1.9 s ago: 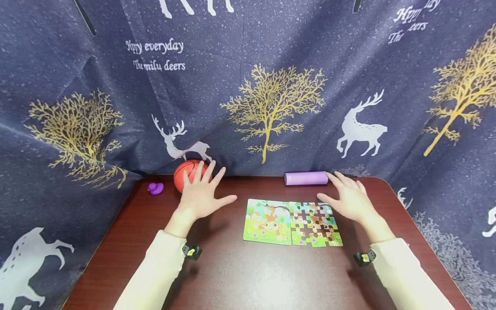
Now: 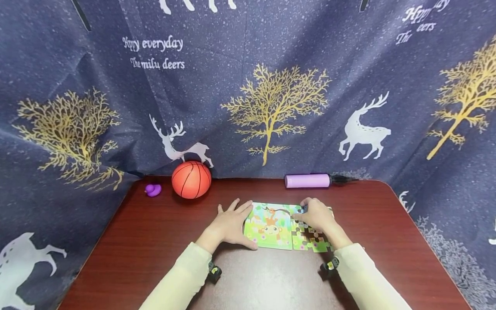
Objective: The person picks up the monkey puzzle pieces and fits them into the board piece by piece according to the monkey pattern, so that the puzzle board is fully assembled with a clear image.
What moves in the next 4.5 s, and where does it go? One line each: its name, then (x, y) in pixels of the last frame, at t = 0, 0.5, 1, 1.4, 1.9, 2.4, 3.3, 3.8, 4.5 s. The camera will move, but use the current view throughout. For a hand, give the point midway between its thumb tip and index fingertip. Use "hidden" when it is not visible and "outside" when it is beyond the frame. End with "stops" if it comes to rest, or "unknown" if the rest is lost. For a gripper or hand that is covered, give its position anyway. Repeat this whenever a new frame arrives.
pale blue and green corner puzzle piece: (296, 210) (295, 209) (293, 208) (292, 207) (272, 209) (257, 208) (252, 208) stops
right hand: (297, 212) (297, 211) (296, 206) (295, 203) (276, 208) (260, 208) (255, 208) (261, 206) (299, 206)

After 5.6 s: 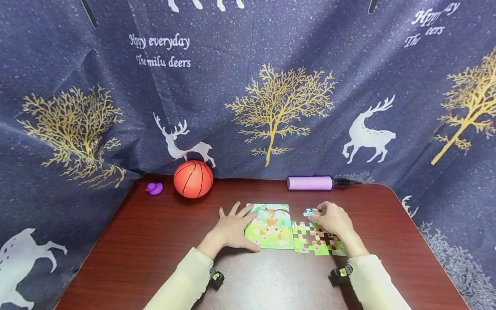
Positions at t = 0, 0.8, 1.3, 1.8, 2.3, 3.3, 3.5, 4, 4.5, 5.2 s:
light blue puzzle piece with a branch pattern: (310, 213) (312, 211) (310, 212) (298, 209) (274, 211) (267, 210) stops
right hand: (314, 214) (314, 213) (316, 208) (306, 206) (282, 209) (273, 209) (272, 209) (272, 212) stops

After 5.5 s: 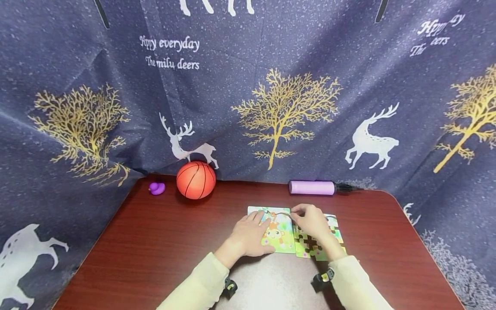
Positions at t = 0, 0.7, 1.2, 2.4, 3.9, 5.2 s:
white and blue corner puzzle piece: (332, 220) (330, 217) (327, 218) (328, 219) (285, 215) (284, 215)
right hand: (291, 213) (328, 217) (327, 218) (331, 216) (289, 212) (285, 213)

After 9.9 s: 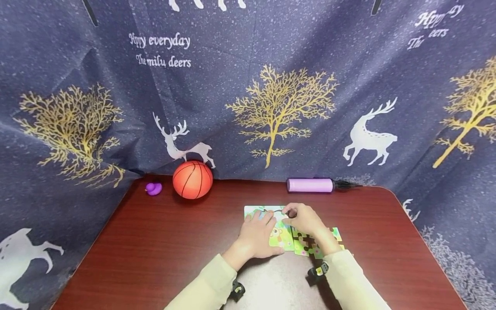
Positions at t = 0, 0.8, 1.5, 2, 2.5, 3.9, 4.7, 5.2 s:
left hand: (279, 234) (284, 234) (257, 235) (255, 235) (255, 235) (255, 235) (250, 234) (250, 234)
right hand: (283, 218) (298, 230) (300, 234) (300, 235) (300, 235) (300, 229) (304, 226) (306, 222)

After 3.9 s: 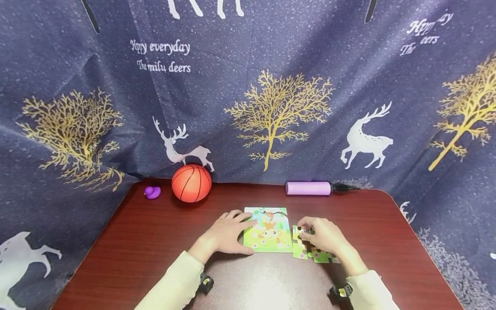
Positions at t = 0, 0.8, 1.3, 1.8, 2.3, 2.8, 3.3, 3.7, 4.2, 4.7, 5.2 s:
light green edge puzzle piece: (298, 232) (298, 231) (300, 224) (287, 226) (268, 228) (258, 229) (256, 228) stops
right hand: (299, 232) (302, 229) (304, 225) (293, 225) (274, 227) (263, 229) (262, 231) (261, 231) (261, 229) (296, 222) (310, 238)

